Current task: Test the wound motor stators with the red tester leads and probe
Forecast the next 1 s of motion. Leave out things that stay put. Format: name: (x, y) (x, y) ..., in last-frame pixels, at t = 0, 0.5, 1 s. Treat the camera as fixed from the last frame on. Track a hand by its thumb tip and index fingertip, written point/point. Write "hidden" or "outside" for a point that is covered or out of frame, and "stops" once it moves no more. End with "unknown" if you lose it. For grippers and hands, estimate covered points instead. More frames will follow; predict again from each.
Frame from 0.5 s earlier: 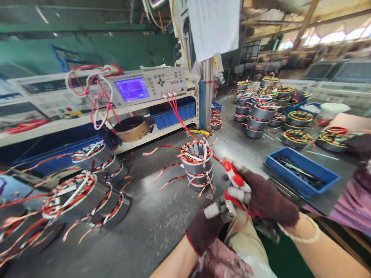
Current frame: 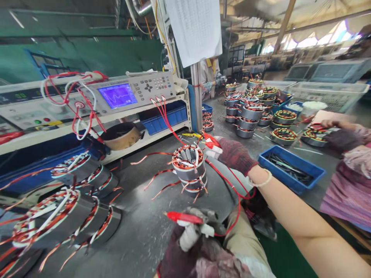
red test clip lead with white tape: (187, 220) (151, 174) (149, 175)
red test probe lead: (210, 175) (183, 162) (178, 169)
left hand: (198, 229)/(202, 223) (156, 183)/(164, 191) (158, 191)/(161, 195)
right hand: (211, 154)/(214, 142) (192, 178)/(179, 169) (191, 181)/(179, 178)

